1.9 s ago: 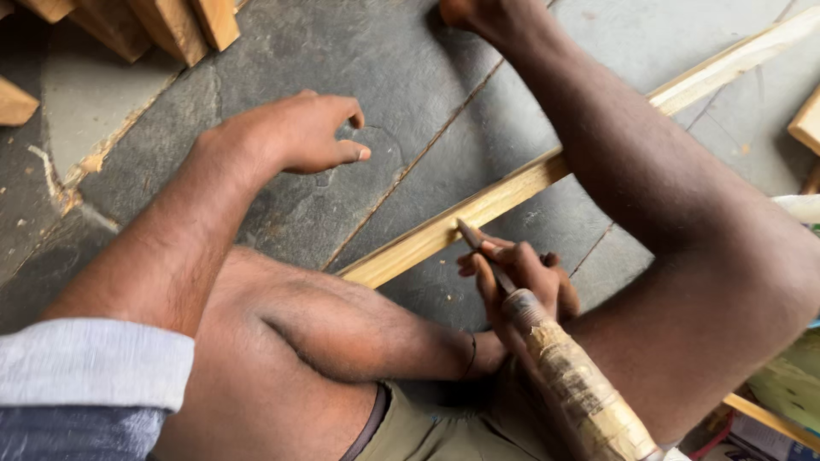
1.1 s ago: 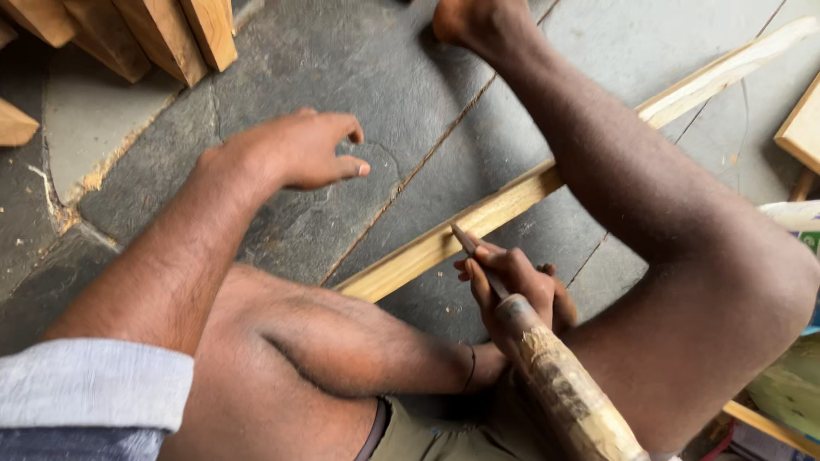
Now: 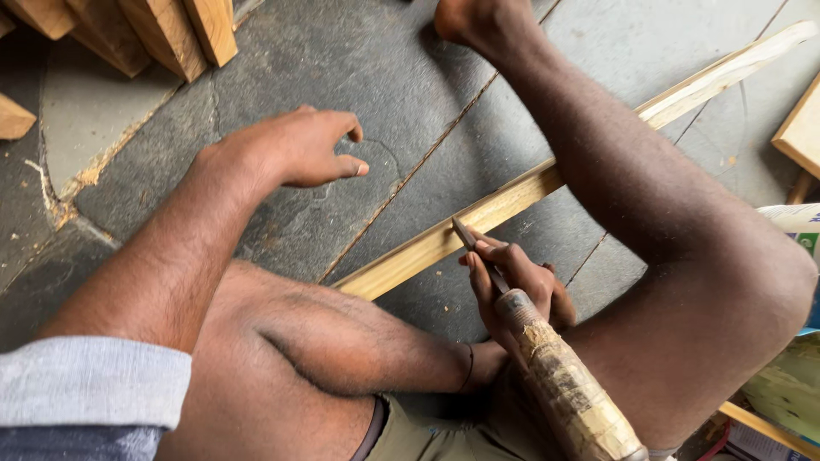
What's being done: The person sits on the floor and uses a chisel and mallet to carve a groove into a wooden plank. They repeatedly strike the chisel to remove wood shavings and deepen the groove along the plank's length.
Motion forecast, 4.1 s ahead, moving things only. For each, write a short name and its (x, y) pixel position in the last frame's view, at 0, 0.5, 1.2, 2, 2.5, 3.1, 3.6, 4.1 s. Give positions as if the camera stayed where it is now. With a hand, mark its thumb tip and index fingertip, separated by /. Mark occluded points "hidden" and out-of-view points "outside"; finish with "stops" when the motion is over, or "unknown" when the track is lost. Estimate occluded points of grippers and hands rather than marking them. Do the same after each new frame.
chisel with taped wooden handle: (537, 341) (562, 347) (552, 356) (579, 377) (571, 346) (611, 342) (565, 333) (575, 334)
right hand: (469, 256)/(476, 246) (512, 250)/(519, 239) (494, 269)/(502, 260) (533, 278)/(538, 265) (505, 266)/(518, 260) (543, 265)/(562, 265) (496, 268)/(516, 266) (509, 265)/(524, 265)

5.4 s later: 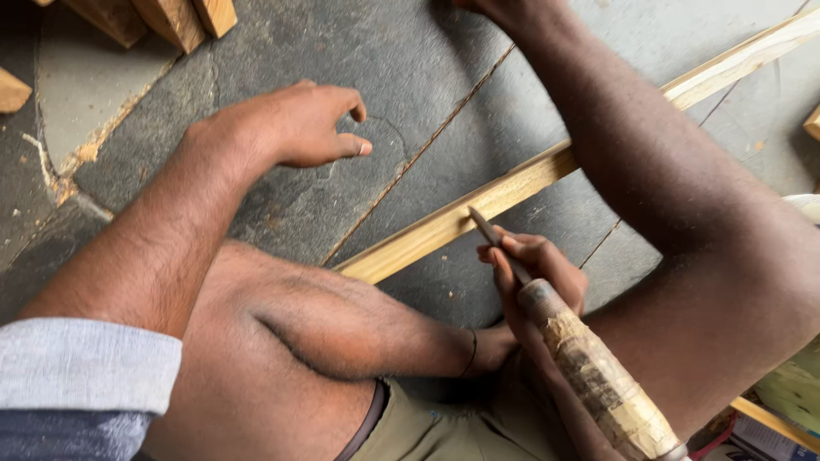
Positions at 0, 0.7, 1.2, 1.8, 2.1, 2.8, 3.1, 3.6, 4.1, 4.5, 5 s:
chisel with taped wooden handle: (560, 328) (570, 326) (559, 318) (617, 384) (617, 390) outside outside outside outside (793, 316) (767, 299)
long pale wooden plank: (556, 161) (556, 161) (556, 161) (556, 161) (556, 161) (569, 240) (606, 306) (569, 194) (548, 204) (546, 217) (544, 199)
left hand: (364, 153)/(352, 121) (355, 155)/(344, 122) (357, 153)/(347, 118) (363, 126)/(354, 88) (380, 177)/(379, 114) (500, 352)/(544, 325) (457, 336)/(492, 309) (474, 227)/(475, 212) (484, 219)/(479, 223) (501, 239)/(499, 231) (489, 273)/(520, 233)
right hand: (488, 256)/(499, 249) (522, 243)/(530, 236) (504, 242)/(516, 238) (577, 291)/(585, 282) (569, 295)/(581, 291) outside outside outside (772, 234)/(799, 229) (668, 212)/(718, 181) (640, 196)/(693, 159)

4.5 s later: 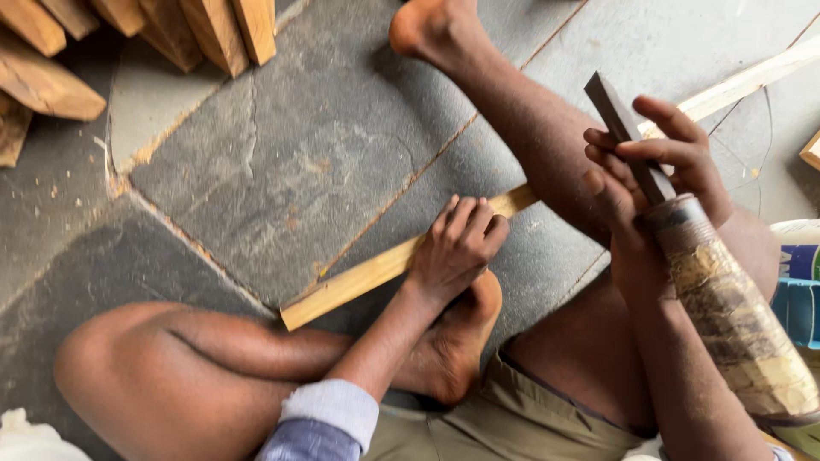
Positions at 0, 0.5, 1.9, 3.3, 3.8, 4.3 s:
chisel with taped wooden handle: (689, 246) (667, 230) (560, 282) (519, 282) (511, 290) (505, 282)
long pale wooden plank: (523, 196) (525, 187) (509, 155) stops
left hand: (490, 222)/(488, 216) (481, 257)/(509, 222) (389, 256)/(401, 188) (401, 259)/(404, 200) stops
right hand: (600, 172)/(633, 147) (579, 159)/(612, 129) (497, 233)/(512, 217) (459, 235)/(474, 231) (454, 234)/(471, 236) (449, 225)/(463, 225)

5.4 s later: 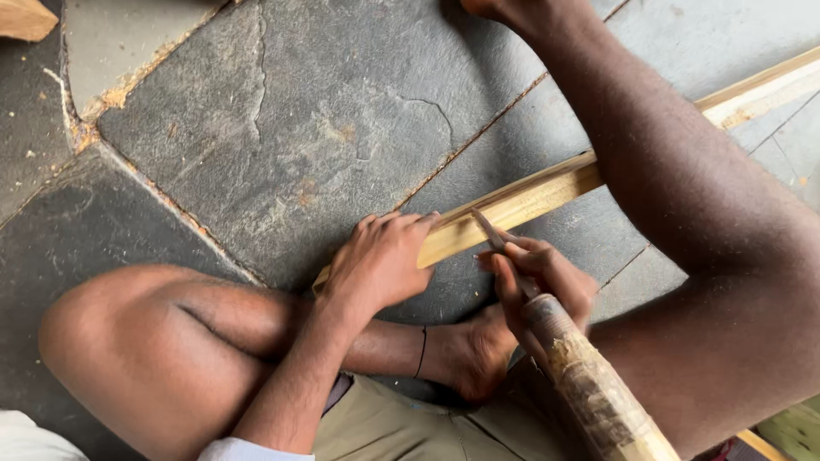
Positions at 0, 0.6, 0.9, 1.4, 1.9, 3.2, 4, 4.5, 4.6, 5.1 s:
chisel with taped wooden handle: (564, 343) (573, 341) (573, 337) (610, 375) (576, 356) (590, 350) (602, 349) (587, 340) (589, 334) (627, 377)
right hand: (517, 255)/(529, 255) (518, 260)/(532, 258) (516, 250)/(528, 245) (548, 267)/(554, 253) (524, 273)/(530, 261) (536, 259)/(549, 255) (544, 251)/(554, 239) (535, 252)/(539, 238) (523, 250)/(531, 243) (569, 268)/(577, 253)

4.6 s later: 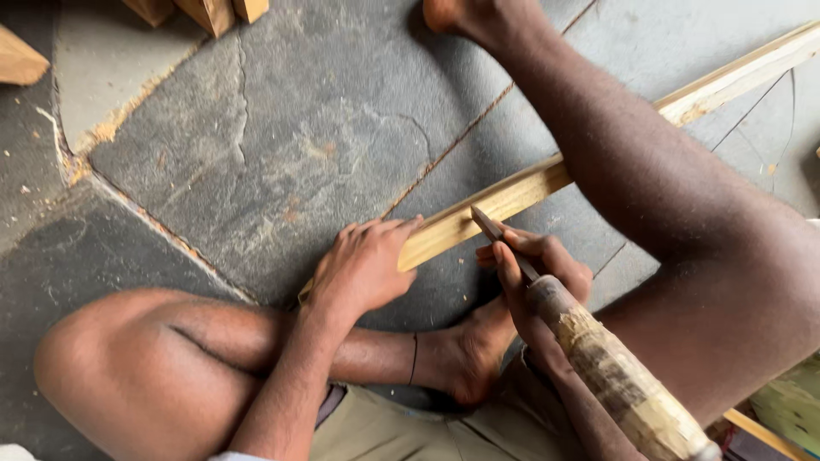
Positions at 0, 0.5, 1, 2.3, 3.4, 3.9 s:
chisel with taped wooden handle: (571, 324) (607, 363) (589, 344) (578, 329) (600, 338) (582, 329)
right hand: (505, 246)/(513, 239) (547, 261)/(555, 245) (524, 260)/(528, 254) (516, 248)/(526, 241) (543, 250)/(554, 243) (524, 249)/(529, 239)

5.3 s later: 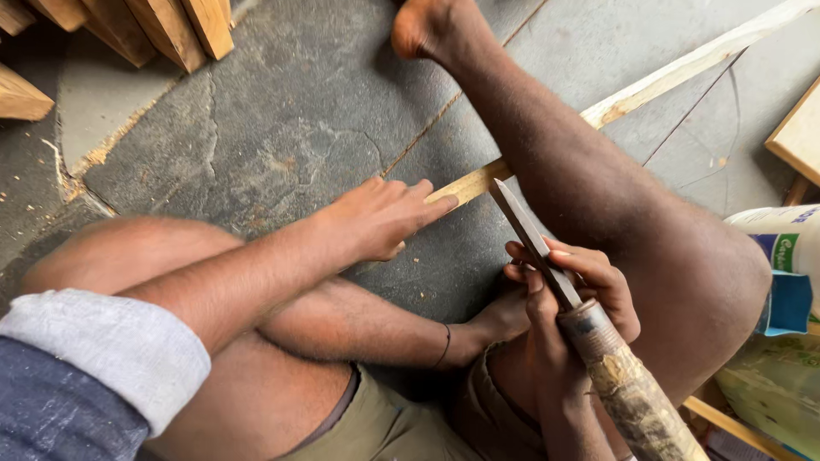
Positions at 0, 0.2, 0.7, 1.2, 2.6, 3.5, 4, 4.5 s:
chisel with taped wooden handle: (600, 348) (587, 317) (599, 288) (613, 290) (515, 280) (494, 262) (499, 275) (479, 274)
long pale wooden plank: (593, 118) (587, 103) (579, 81) (595, 79) (475, 147) stops
left hand: (399, 246)/(451, 199) (408, 224)/(424, 211) (427, 195)/(425, 193) (462, 182)/(454, 191) (367, 222)/(353, 199) (344, 263)/(348, 233) stops
right hand: (537, 277)/(553, 258) (532, 249)/(547, 231) (543, 234)/(557, 222) (556, 231)/(570, 222) (457, 236)/(466, 223) (451, 217)/(463, 212) (455, 227)/(463, 218) (428, 220)/(438, 221)

